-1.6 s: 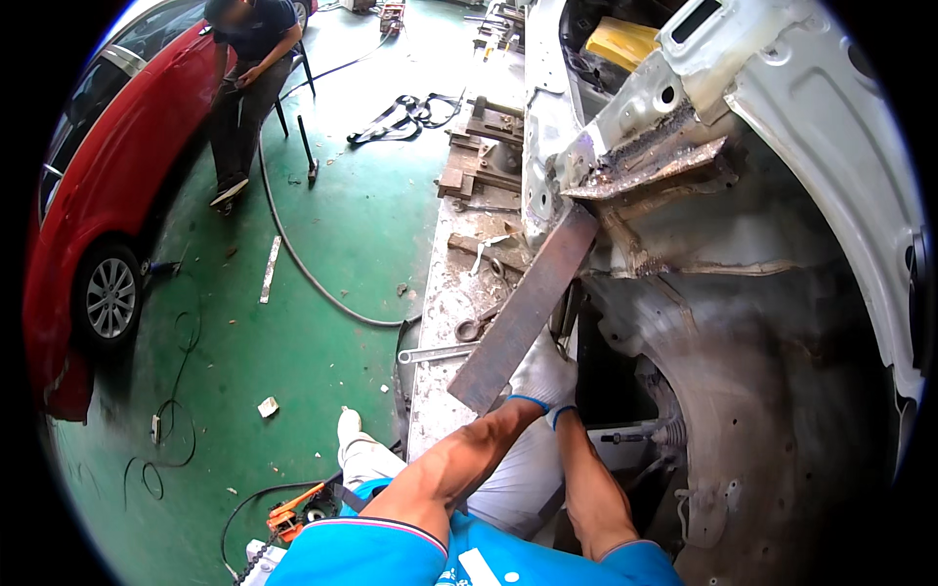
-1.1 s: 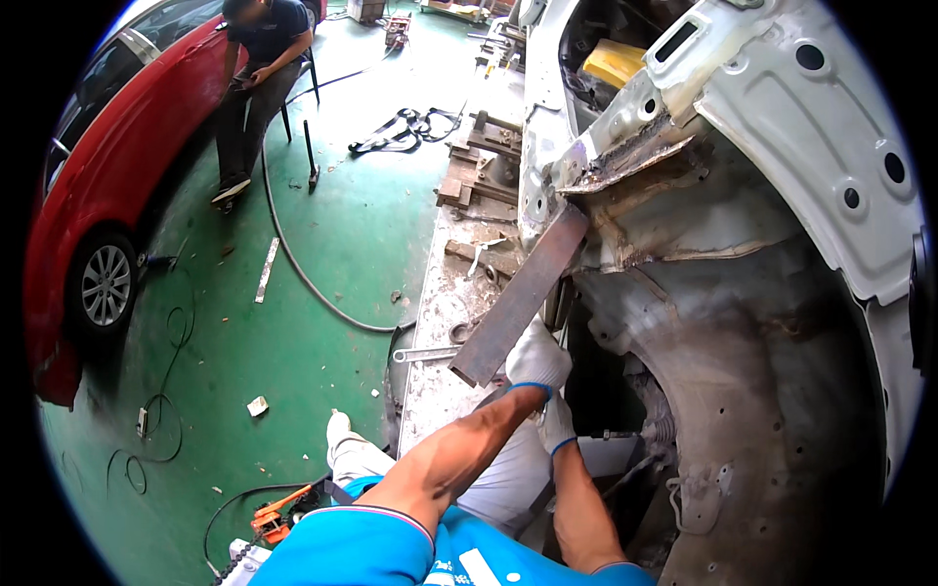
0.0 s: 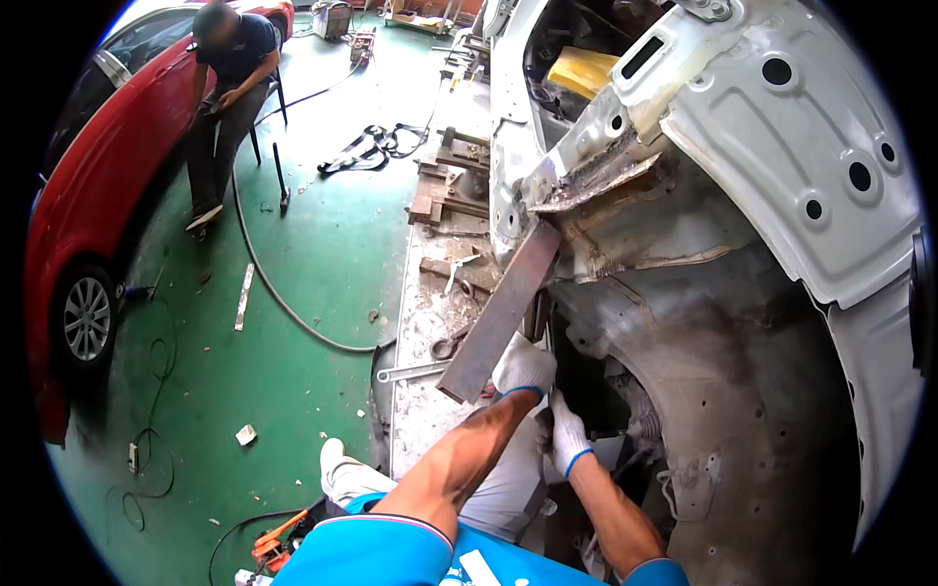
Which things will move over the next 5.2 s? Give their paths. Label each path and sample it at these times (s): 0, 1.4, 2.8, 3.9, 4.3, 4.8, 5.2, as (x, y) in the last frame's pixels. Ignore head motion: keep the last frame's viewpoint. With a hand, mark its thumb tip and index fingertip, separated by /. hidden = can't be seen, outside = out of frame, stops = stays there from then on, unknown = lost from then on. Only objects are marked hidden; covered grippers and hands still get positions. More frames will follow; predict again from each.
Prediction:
long steel wrench: (551, 349) (544, 339) hidden (494, 331) stops
left hand: (544, 340)/(521, 340) (539, 345)/(513, 337) stops
right hand: (555, 389)/(542, 416) (526, 379)/(523, 382) (510, 357)/(506, 360) (492, 359)/(488, 361) (495, 355)/(488, 364) (480, 349)/(483, 363) (479, 353)/(480, 361)

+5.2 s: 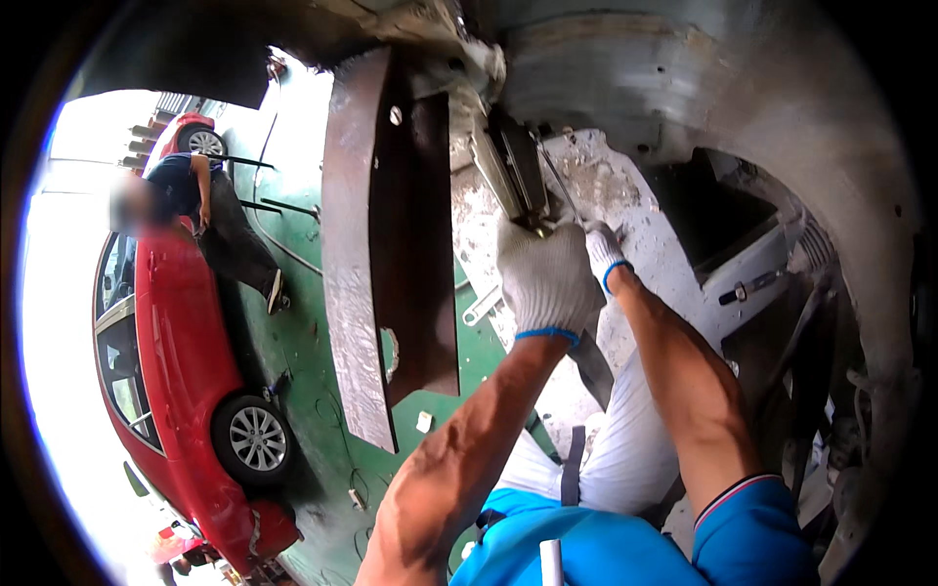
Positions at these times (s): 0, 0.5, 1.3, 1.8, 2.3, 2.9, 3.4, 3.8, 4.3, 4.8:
long steel wrench: (561, 185) (566, 185) hidden hidden hidden (605, 188) (638, 197) (619, 172) (615, 165) (612, 158)
left hand: (569, 223)/(553, 225) (562, 222)/(546, 222) (565, 215)/(532, 211) (571, 220)/(538, 217) (572, 218)/(534, 214) (575, 222)/(537, 216) stops
right hand: (553, 230)/(566, 235) (579, 254)/(586, 268) (634, 241)/(629, 240) (639, 257)/(631, 260) (644, 246)/(637, 292) (631, 274)/(637, 297) (644, 269)/(647, 284) (614, 249)/(618, 230) (620, 243)/(624, 229) (626, 229)/(620, 231)

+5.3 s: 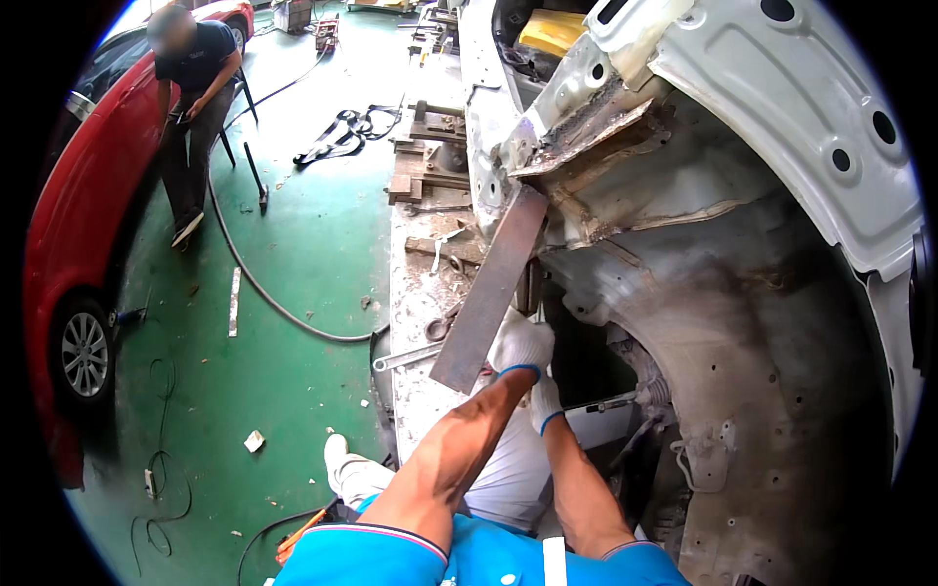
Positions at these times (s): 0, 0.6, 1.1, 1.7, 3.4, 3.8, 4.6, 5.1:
long steel wrench: (541, 314) (538, 310) (536, 310) (541, 340) hidden hidden hidden hidden
left hand: (545, 325)/(523, 319) (532, 322)/(512, 317) (534, 318)/(511, 314) (532, 320)/(510, 316) (518, 318)/(512, 317) (530, 320)/(510, 317) stops
right hand: (539, 365)/(522, 375) (537, 361)/(524, 384) (545, 360)/(532, 382) (528, 377)/(527, 389) (516, 351)/(507, 349) (517, 362)/(506, 362) (526, 366)/(517, 379) (533, 359)/(520, 383)

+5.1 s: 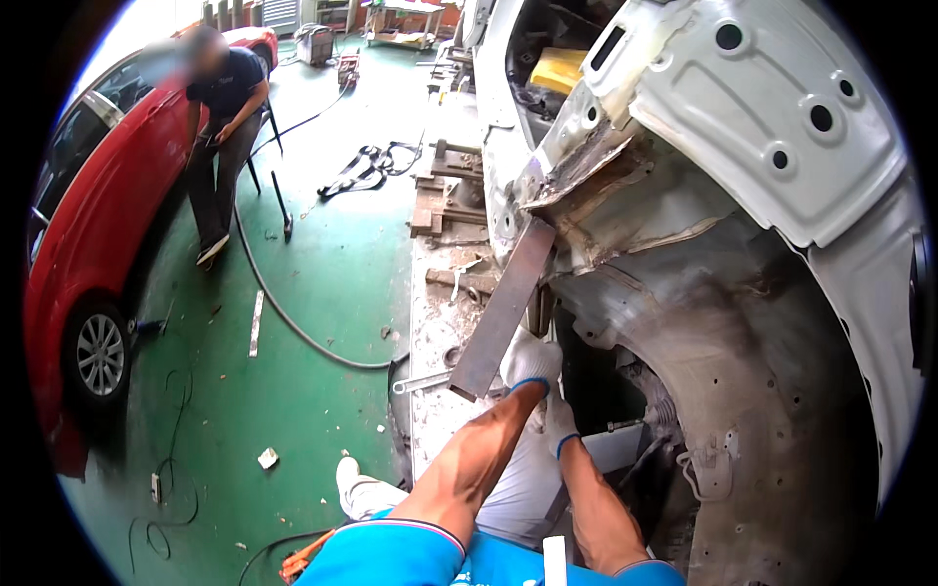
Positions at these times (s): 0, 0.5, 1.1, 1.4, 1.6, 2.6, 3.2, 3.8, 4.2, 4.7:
right hand: (553, 381)/(541, 404) (553, 389)/(551, 406) (543, 389)/(541, 403) (541, 391)/(538, 400) (545, 393)/(543, 402) (522, 376)/(527, 365) (537, 371)/(531, 363) (539, 380)/(530, 380) (535, 385)/(525, 387) (548, 389)/(536, 389)

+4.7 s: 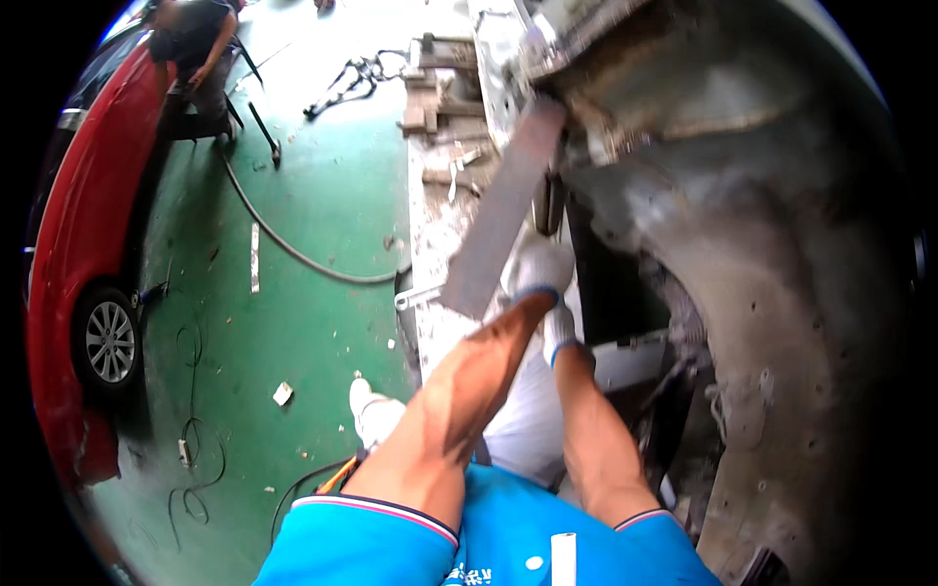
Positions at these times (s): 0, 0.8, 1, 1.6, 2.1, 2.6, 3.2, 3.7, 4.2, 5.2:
black webbing strap: hidden hidden hidden hidden (497, 358) (497, 358) (497, 358) (497, 358) (525, 344) (287, 286)
left hand: (582, 245)/(558, 240) (577, 244)/(556, 241) (580, 248)/(558, 241) (576, 248)/(551, 245) (589, 260)/(554, 246) (509, 297)/(513, 298) (319, 362)/(320, 360) (247, 337)/(247, 340) (438, 327)/(454, 288) (334, 235)/(357, 257)
right hand: (569, 301)/(556, 300) (564, 293)/(549, 313) (578, 296)/(566, 305) (564, 302)/(557, 310) (554, 341)/(555, 354) (552, 350)/(551, 354) (517, 399)/(521, 401) (447, 447)/(462, 457) (444, 377)/(465, 377) (392, 331)/(378, 320)

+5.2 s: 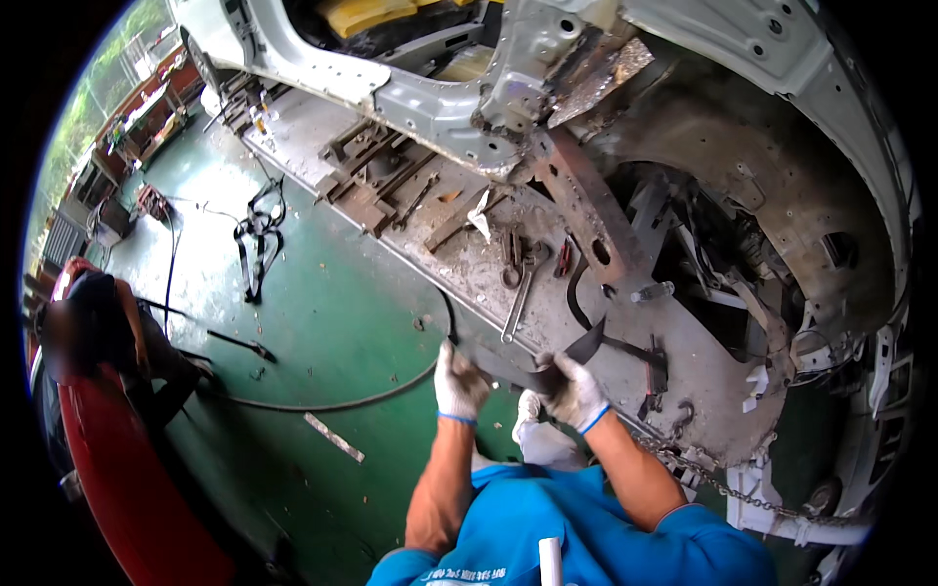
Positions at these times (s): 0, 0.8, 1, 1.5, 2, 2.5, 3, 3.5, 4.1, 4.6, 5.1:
black webbing strap: (535, 378) (536, 280) (595, 285) (657, 274) (684, 316) (692, 317) (696, 295) (696, 301) (712, 317) (719, 289) (665, 298)
left hand: (449, 345)/(477, 342) (400, 404)/(403, 411) (386, 408)/(392, 413) (444, 415)/(443, 425) (620, 387)/(604, 354) (606, 379)/(606, 370) (575, 323)/(577, 326) (570, 296)/(581, 307) (548, 267)/(549, 262) (570, 258)/(565, 248) (588, 263)/(581, 251)
right hand: (562, 350)/(548, 354) (633, 383)/(649, 375) (643, 372)/(657, 363) (717, 336)/(715, 344) (648, 333)/(636, 331) (637, 326)/(625, 323) (567, 356)/(587, 304) (587, 326)/(578, 312) (639, 297)/(633, 284) (637, 247)/(632, 244) (617, 258)/(604, 253)

